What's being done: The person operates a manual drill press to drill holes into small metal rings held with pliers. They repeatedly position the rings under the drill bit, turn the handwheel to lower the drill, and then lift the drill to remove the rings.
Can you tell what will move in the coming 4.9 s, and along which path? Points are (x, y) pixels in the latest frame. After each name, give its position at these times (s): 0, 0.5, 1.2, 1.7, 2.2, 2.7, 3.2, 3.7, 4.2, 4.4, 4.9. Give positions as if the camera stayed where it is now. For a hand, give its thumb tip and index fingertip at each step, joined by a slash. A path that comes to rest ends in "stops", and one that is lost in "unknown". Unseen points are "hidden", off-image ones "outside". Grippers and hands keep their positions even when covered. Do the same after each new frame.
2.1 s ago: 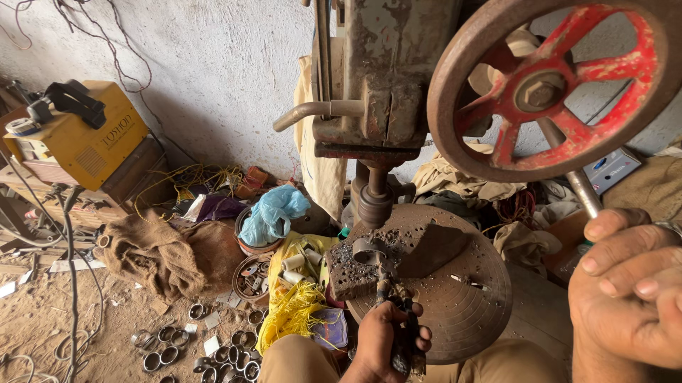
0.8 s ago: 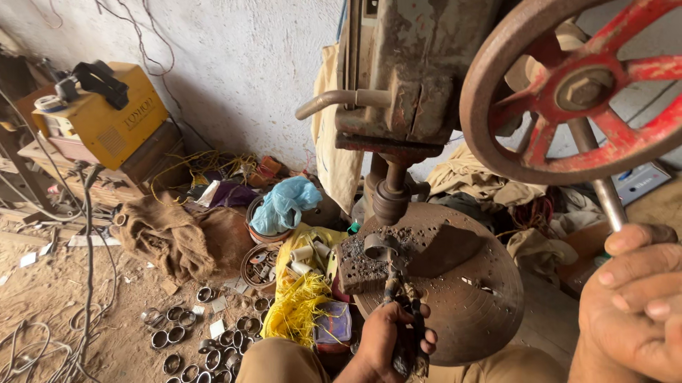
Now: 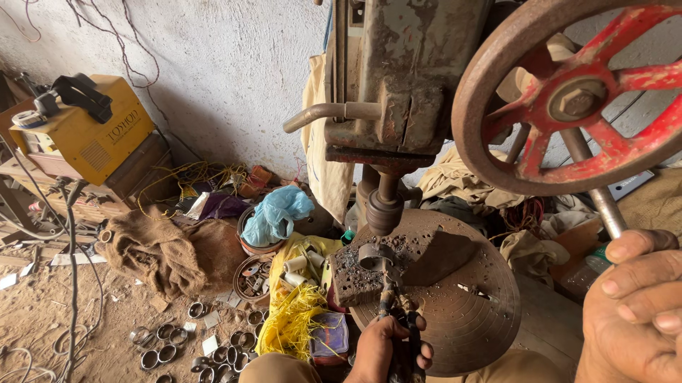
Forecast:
drill press feed lever with knob: (605, 206) (600, 202) (625, 207) (644, 206) (647, 201) (647, 201) (647, 201) (632, 194) (608, 201) stops
right hand: outside/(656, 310) outside/(656, 311) outside outside outside outside outside (662, 315)/(633, 275) outside/(670, 292) outside/(669, 300) outside/(672, 301)

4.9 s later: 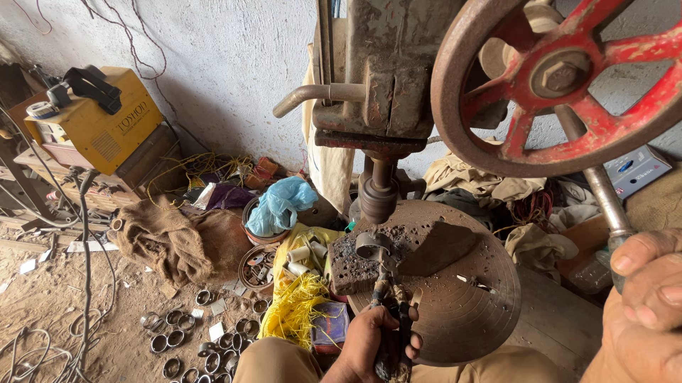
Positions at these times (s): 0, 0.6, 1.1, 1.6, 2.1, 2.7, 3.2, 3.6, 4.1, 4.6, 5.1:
dark metal pliers: (391, 321) (391, 327) (389, 324) (390, 324) (389, 323) (389, 324) (385, 325) (385, 326) (382, 330) stops
drill press feed lever with knob: (605, 197) (605, 197) (603, 186) (597, 185) (595, 185) (590, 185) (587, 188) (586, 189) (588, 190) stops
left hand: (392, 319)/(411, 311) (391, 324)/(412, 317) (389, 320)/(411, 316) (389, 321)/(411, 313) (389, 321)/(412, 315) (387, 322)/(406, 309) (385, 324)/(406, 320) (386, 323)/(406, 322) (386, 326)/(403, 323) stops
right hand: outside/(667, 296) outside/(664, 297) (657, 297)/(621, 285) (669, 304)/(628, 291) (668, 297)/(624, 289) (665, 297)/(621, 289) (655, 301)/(615, 293) (655, 300)/(613, 292) (657, 299)/(621, 294) (655, 311)/(620, 306) (653, 309)/(619, 303)

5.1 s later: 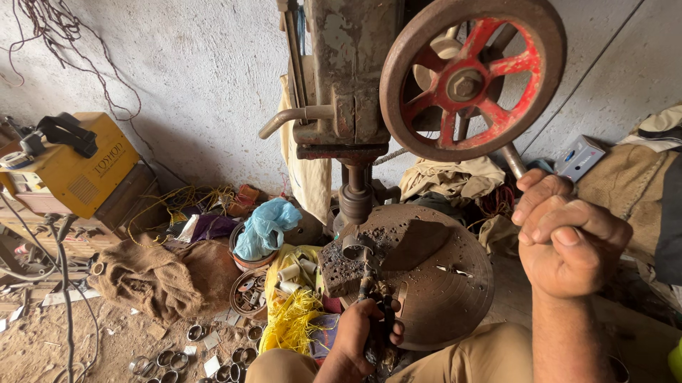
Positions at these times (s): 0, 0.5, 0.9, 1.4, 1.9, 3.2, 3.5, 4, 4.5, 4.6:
right hand: (564, 233)/(544, 235) (567, 231)/(547, 230) (567, 231)/(545, 230) (562, 227)/(541, 232) (563, 231)/(536, 237) (540, 228)/(545, 244) (544, 224)/(543, 245) (548, 224)/(544, 243) (560, 236)/(551, 249) (559, 237)/(553, 250)

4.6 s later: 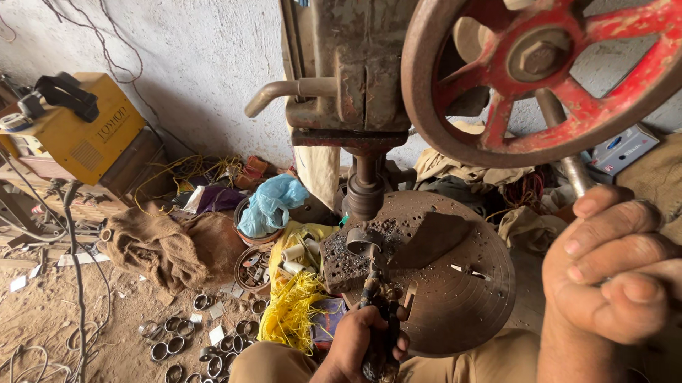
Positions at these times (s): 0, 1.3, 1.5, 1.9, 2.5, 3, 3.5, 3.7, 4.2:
dark metal pliers: (379, 321) (378, 320) (376, 320) (377, 320) (378, 314) (377, 315) (377, 310) (378, 308) (380, 303)
drill press feed lever with knob: (575, 173) (573, 174) (569, 175) (579, 179) (568, 181) (562, 184) (588, 179) (584, 172) (565, 178)
left hand: (381, 320)/(401, 314) (378, 318)/(399, 312) (379, 318)/(400, 314) (379, 319)/(399, 316) (380, 314)/(402, 311) (379, 314)/(399, 311) (382, 309)/(400, 309) (385, 300)/(403, 308) (390, 308)/(399, 300)
right hand: (631, 274)/(618, 288) (632, 273)/(617, 285) (627, 274)/(613, 285) (628, 278)/(610, 290) (637, 295)/(617, 297) (627, 293)/(607, 297) (619, 276)/(606, 288) (592, 271)/(592, 276) (628, 292)/(594, 282)

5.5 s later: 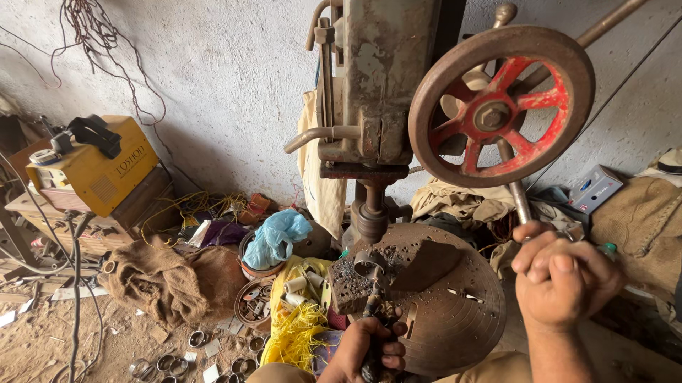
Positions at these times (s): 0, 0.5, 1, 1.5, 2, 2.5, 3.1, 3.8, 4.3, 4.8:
dark metal pliers: (375, 324) (373, 324) (376, 322) (380, 320) (383, 325) (392, 328) (392, 332) (386, 330) (385, 363) outside
small metal ring: (368, 264) (367, 264) (367, 263) (368, 265) (367, 267) (370, 267) (370, 271) (373, 274) (377, 292) (350, 340)
drill press feed lever with knob: (520, 200) (498, 197) (490, 192) (539, 199) (539, 194) (589, 160) (611, 116) (602, 73) (622, 69) (622, 69)
left hand: (385, 332)/(391, 318) (384, 332)/(390, 317) (386, 327)/(394, 312) (386, 316)/(394, 309) (395, 315)/(400, 310) (399, 318)/(403, 311) (399, 323)/(404, 316) (402, 323)/(404, 318) (399, 372)/(402, 366) outside
right hand: (561, 253)/(545, 264) (489, 216)/(481, 215) (474, 212)/(472, 221) (532, 226)/(570, 197) (535, 213)/(560, 196) outside/(655, 155) outside/(681, 50) outside outside outside

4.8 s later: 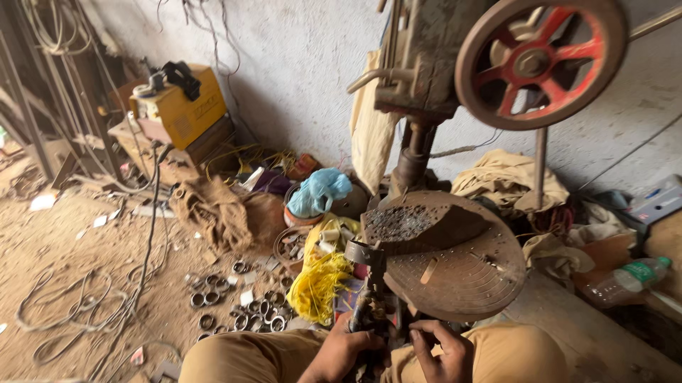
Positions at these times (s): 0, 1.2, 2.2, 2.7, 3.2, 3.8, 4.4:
dark metal pliers: (370, 311) (325, 307) (316, 328) (352, 325) (348, 334) (342, 328) (281, 274)
small metal ring: (362, 254) (342, 280) (331, 360) (350, 272) (334, 281) (322, 275) (252, 264)
left hand: (378, 339)/(386, 320) (330, 325)/(317, 291) (332, 313)/(313, 303) (358, 338)/(353, 308) (353, 341)/(358, 330) (345, 321)/(347, 314) (273, 276)/(285, 257)
right hand: (419, 328)/(418, 326) (358, 363)/(359, 360) outside/(353, 376) outside/(367, 377) (373, 373)/(370, 360) (352, 342)/(346, 340) (297, 259)/(295, 269)

